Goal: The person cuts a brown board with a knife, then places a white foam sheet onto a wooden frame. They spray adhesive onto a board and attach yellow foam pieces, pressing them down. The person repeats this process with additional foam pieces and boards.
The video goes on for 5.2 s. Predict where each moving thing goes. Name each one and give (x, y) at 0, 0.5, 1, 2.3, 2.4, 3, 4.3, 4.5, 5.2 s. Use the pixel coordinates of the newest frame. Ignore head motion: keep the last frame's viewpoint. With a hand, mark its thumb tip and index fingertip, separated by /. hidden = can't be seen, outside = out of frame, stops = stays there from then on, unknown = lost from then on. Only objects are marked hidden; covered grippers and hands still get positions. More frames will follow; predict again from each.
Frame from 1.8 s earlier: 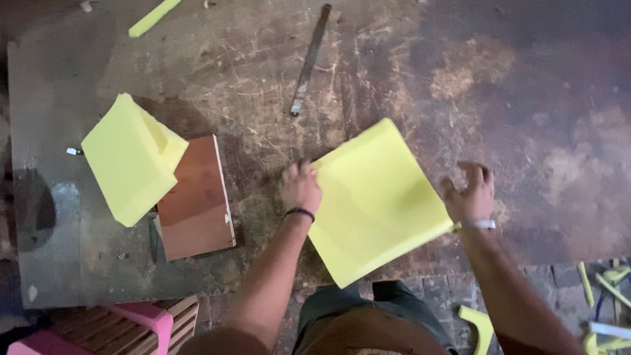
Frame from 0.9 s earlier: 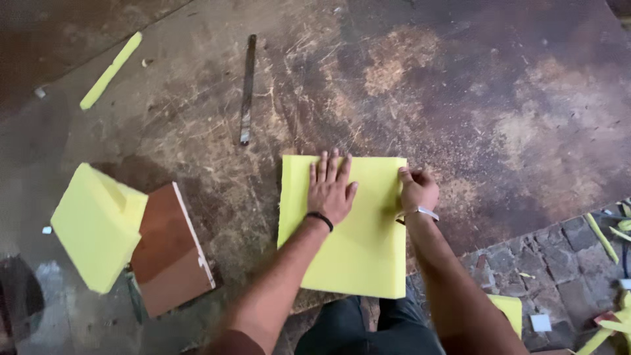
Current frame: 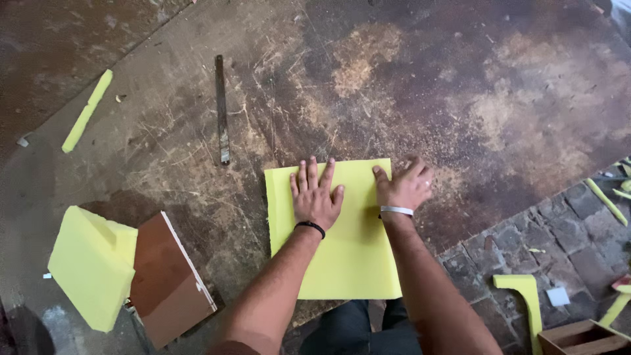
large yellow foam-covered panel: (333, 229) (328, 229) (328, 231) (353, 212) (349, 218) (353, 216) (417, 290) outside outside
left hand: (340, 185)/(330, 158) (338, 186)/(328, 158) (337, 199)/(327, 168) (323, 239)/(292, 218) (318, 227)/(285, 207) (322, 199)/(297, 169) (362, 275)/(359, 269) (442, 342)/(428, 324) outside
right hand: (378, 169)/(410, 156) (346, 203)/(369, 172) (351, 255)/(376, 219) (382, 225)/(413, 194) (379, 222)/(412, 185) (362, 187)/(382, 144) (472, 311)/(463, 309) outside outside

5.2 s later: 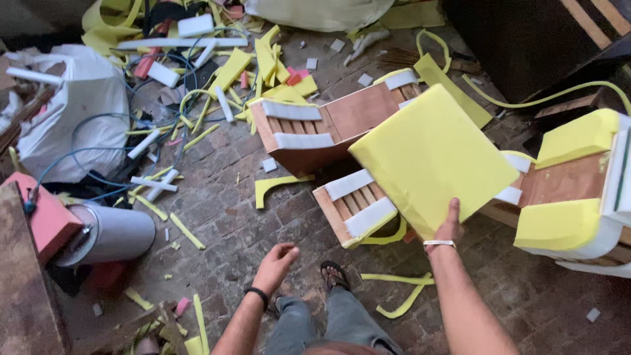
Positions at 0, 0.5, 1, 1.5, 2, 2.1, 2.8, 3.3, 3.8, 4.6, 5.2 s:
large yellow foam-covered panel: (434, 160) (421, 170) hidden hidden hidden hidden hidden hidden hidden hidden hidden
left hand: (296, 251)/(293, 247) (268, 283)/(271, 280) outside outside outside outside outside outside outside outside outside
right hand: (457, 203)/(444, 205) (351, 220)/(339, 222) outside outside outside outside outside outside outside outside outside

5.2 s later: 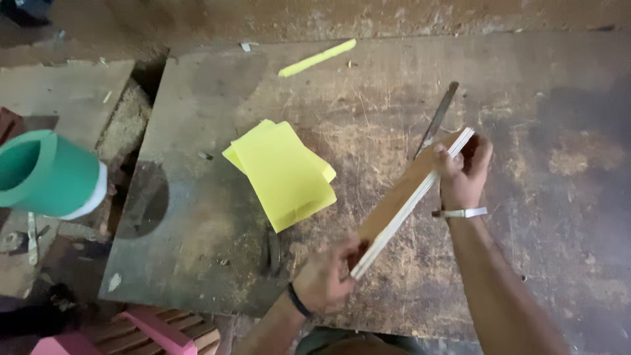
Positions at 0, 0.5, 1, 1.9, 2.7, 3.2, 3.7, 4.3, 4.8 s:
brown board with black printed logo: (406, 200) (367, 220) (363, 220) (320, 225) (349, 220) (404, 234) (410, 256) (399, 252) (401, 261)
plain brown board: (414, 203) (374, 226) (367, 221) (400, 221) (518, 229) (570, 233) stops
left hand: (361, 274)/(361, 241) (363, 241)/(353, 205) (378, 235)/(369, 225) (304, 201)/(306, 199) (283, 196)/(269, 179) (330, 212)/(318, 223) (339, 242)/(331, 230) (397, 266)/(384, 238) (399, 292)/(386, 247)
right hand: (436, 148)/(461, 134) (367, 240)/(386, 196) (372, 250)/(373, 213) (437, 212)/(438, 207) unknown

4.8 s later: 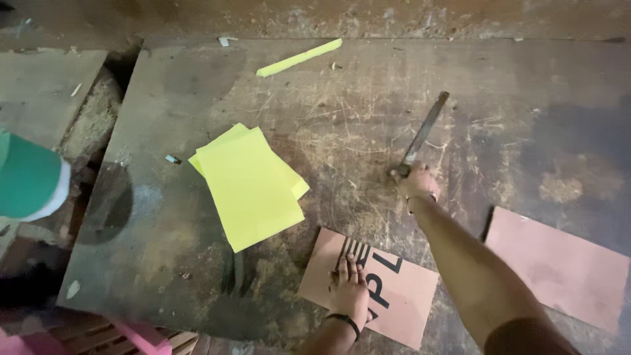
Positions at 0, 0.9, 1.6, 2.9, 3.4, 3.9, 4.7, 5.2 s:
long metal knife blade: (424, 133) (342, 271) (356, 262) (418, 313) (409, 296) (393, 227) (388, 193) (405, 195)
left hand: (367, 317)/(357, 268) (320, 298)/(307, 275) (347, 293)/(322, 265) (403, 349)/(399, 323) (408, 329)/(397, 304) (347, 324)/(334, 295) (319, 279)/(299, 254) (347, 283)/(345, 253)
right hand: (394, 177)/(416, 171) (384, 282)/(390, 284) (338, 272)/(353, 262) (412, 309)/(421, 301) (405, 295)/(417, 279) (417, 238)/(416, 232) (405, 248)/(415, 226) (413, 287)/(428, 268)

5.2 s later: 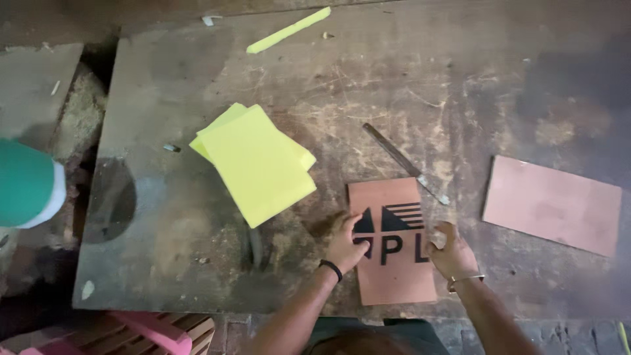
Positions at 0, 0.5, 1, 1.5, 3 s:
plain brown board: (552, 205) (560, 204) (549, 254) (538, 252) (625, 287)
left hand: (365, 243)/(359, 215) (455, 239)/(449, 214) (457, 187)/(447, 168) (503, 261)/(485, 233) (497, 260)/(526, 270)
right hand: (427, 239)/(439, 219) (546, 178)/(569, 162) (588, 251)/(614, 239) (559, 264)/(568, 253) outside/(550, 246)

